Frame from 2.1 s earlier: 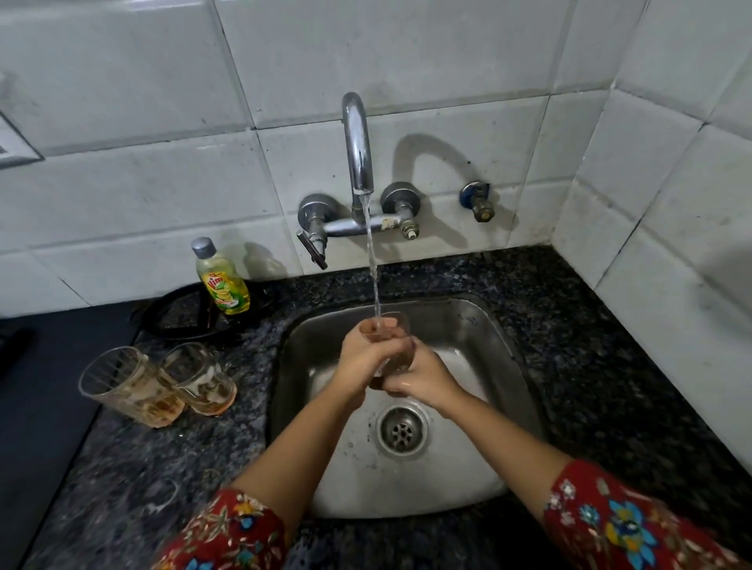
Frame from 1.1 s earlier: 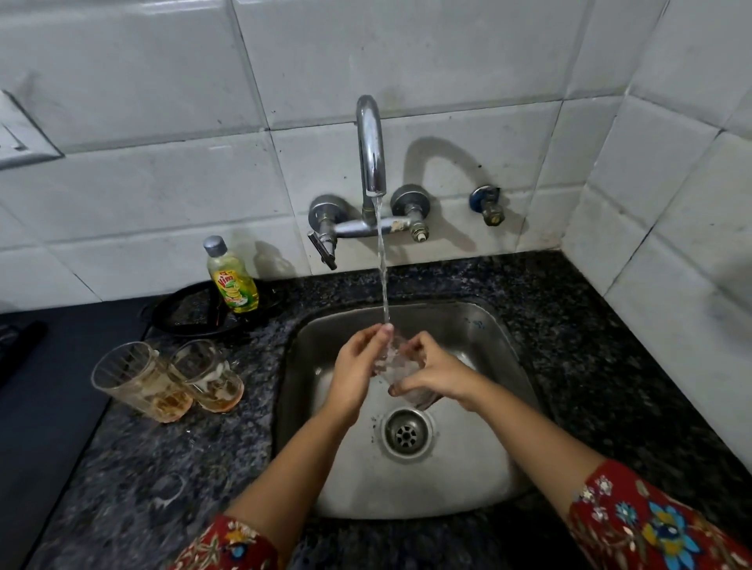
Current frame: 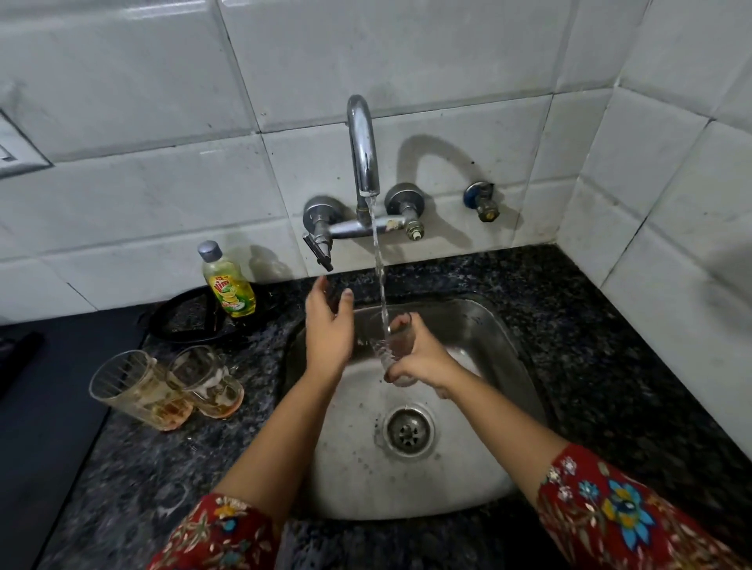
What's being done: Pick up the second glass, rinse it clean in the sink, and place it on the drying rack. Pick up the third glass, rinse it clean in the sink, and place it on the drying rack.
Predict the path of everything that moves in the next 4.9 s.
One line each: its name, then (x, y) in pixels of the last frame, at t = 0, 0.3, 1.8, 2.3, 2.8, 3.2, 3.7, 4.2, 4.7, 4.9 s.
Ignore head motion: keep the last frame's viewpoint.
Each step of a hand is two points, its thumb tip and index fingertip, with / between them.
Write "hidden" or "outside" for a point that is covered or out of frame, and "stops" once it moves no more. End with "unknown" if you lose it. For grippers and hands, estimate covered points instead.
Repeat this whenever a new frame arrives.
short clear glass with patterned bands: (396, 355) (399, 350) (335, 335) outside outside outside outside outside stops
left hand: (346, 289)/(324, 273) (338, 257)/(301, 235) (275, 358)/(278, 343) outside outside outside outside outside (26, 419)/(47, 402) (21, 438)/(43, 420)
right hand: (384, 382)/(388, 334) (391, 383)/(392, 336) (336, 327)/(337, 320) outside outside outside outside outside (90, 409)/(124, 334) (92, 416)/(122, 343)

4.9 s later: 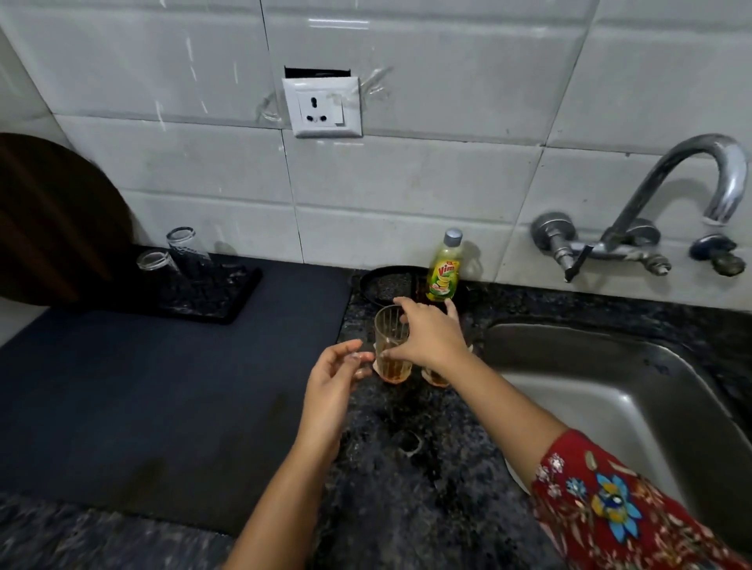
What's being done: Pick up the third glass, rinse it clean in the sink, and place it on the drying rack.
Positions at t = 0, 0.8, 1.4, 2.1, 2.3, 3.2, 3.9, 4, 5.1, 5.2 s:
tall ribbed glass: (394, 344) (636, 398) (670, 368) (643, 359) (624, 362) (588, 379) (594, 380) (594, 384) (590, 374) (591, 379)
left hand: (355, 352)/(364, 343) (642, 436)/(608, 364) (613, 253)/(584, 285) (599, 314)/(583, 294) (635, 394)/(629, 342) (603, 410)/(597, 367) (596, 411)/(608, 375) (613, 411)/(615, 378) (622, 400)/(610, 368) (610, 398)/(598, 368)
right hand: (376, 352)/(394, 297) (647, 412)/(651, 355) (661, 372)/(671, 333) (647, 368)/(648, 326) (646, 373)/(630, 328) (627, 382)/(617, 391) (637, 387)/(609, 386) (628, 400)/(606, 399) (612, 392)/(602, 402) (610, 404)/(585, 397)

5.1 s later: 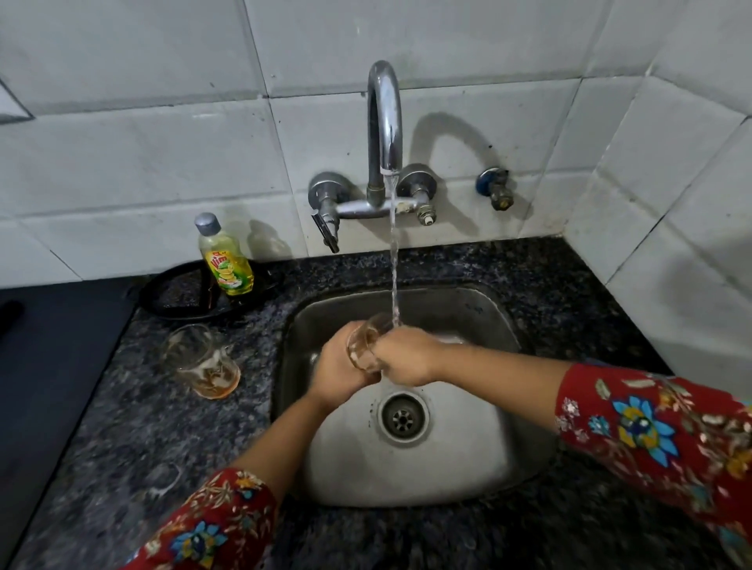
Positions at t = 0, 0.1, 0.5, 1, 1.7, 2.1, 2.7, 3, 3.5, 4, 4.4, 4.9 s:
tall ribbed glass: (371, 346) (374, 350) (363, 404) (376, 354) (381, 348) (386, 351) (389, 355) (378, 376) (374, 369) (383, 322) (388, 337) (383, 324)
left hand: (389, 370)/(381, 337) (384, 369)/(375, 338) (327, 412)/(342, 375) (395, 380)/(394, 341) (392, 366)/(382, 332) (394, 379)/(393, 341) (395, 394)/(392, 355) (373, 409)/(368, 361) (364, 397)/(360, 359) (408, 337)/(393, 319) (411, 354)/(409, 327) (412, 337)/(399, 313)
right hand: (385, 362)/(376, 375) (381, 376)/(359, 374) (420, 400)/(400, 400) (391, 365)/(391, 367) (388, 367)/(372, 368) (400, 371)/(384, 375) (405, 376)/(393, 386) (407, 408)/(385, 392) (400, 371)/(384, 371) (386, 300)/(390, 308) stops

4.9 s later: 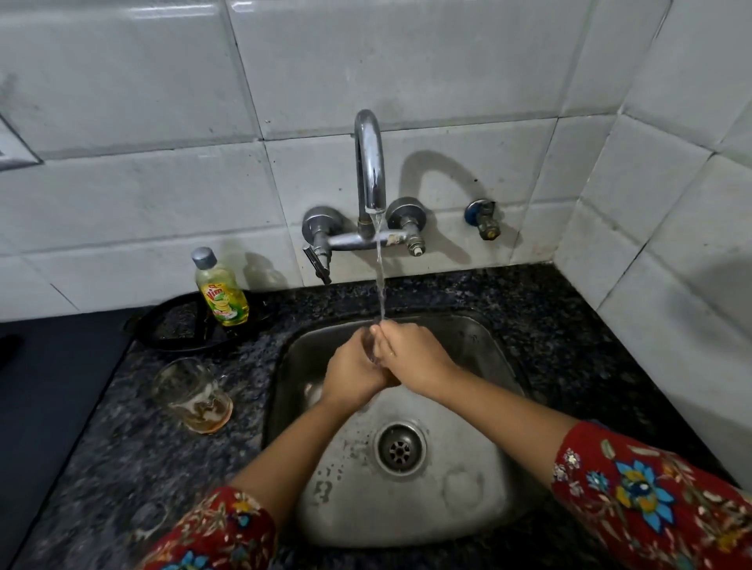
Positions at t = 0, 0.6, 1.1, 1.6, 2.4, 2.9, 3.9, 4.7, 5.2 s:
tall ribbed glass: (374, 355) (369, 364) (367, 370) (374, 348) (374, 334) (375, 349) (378, 345) (360, 340) (382, 361)
left hand: (403, 367)/(390, 344) (402, 369)/(398, 339) (394, 367)/(401, 346) (404, 356)/(384, 326) (355, 309)/(381, 304) (392, 314)/(366, 332) (387, 307)/(384, 321) (334, 321)/(369, 333) (398, 330)/(393, 339)
right hand: (372, 328)/(379, 337) (380, 320)/(381, 336) (378, 318)/(379, 336) (377, 313)/(378, 338) (381, 299)/(359, 302) (377, 406)/(394, 322) (397, 383)/(409, 350) (345, 346)/(372, 332) (385, 409)/(403, 365)

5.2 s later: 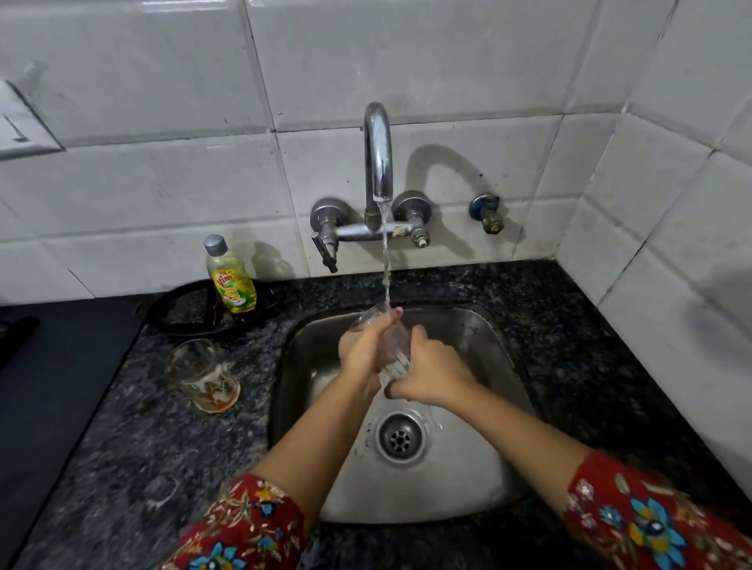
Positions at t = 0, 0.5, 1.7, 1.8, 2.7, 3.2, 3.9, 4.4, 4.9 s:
tall ribbed glass: (385, 347) (396, 356) (400, 360) (401, 363) (411, 367) (118, 332) outside outside outside
left hand: (402, 318)/(396, 327) (397, 304)/(403, 318) (375, 343)/(366, 320) (377, 351)/(368, 332) (430, 393)/(394, 345) (136, 361)/(105, 342) outside outside outside
right hand: (387, 392)/(406, 351) (374, 373)/(380, 353) (400, 390)/(408, 341) (408, 388)/(407, 334) (390, 377)/(395, 330) (135, 291)/(113, 294) (7, 379)/(23, 340) (16, 383)/(30, 344) (16, 383)/(31, 345)

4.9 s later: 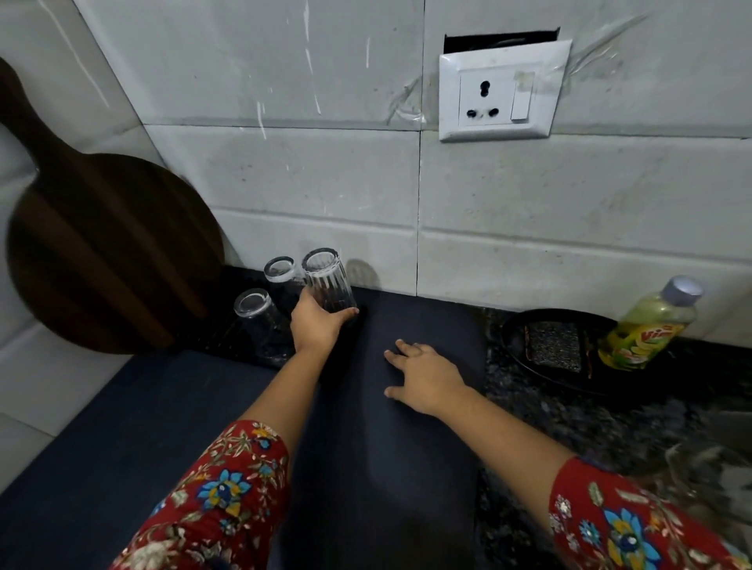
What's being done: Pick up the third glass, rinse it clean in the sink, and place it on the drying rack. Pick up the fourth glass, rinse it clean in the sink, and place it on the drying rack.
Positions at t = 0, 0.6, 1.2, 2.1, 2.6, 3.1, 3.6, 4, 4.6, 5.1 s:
short glass with white markings: (705, 482) (705, 482) (739, 521) outside outside outside outside outside outside outside
left hand: (357, 311)/(325, 296) (472, 427)/(468, 404) (639, 531)/(640, 502) outside outside outside outside outside outside outside
right hand: (383, 388)/(384, 344) (570, 443)/(559, 410) (701, 534)/(740, 498) outside outside outside outside outside outside outside

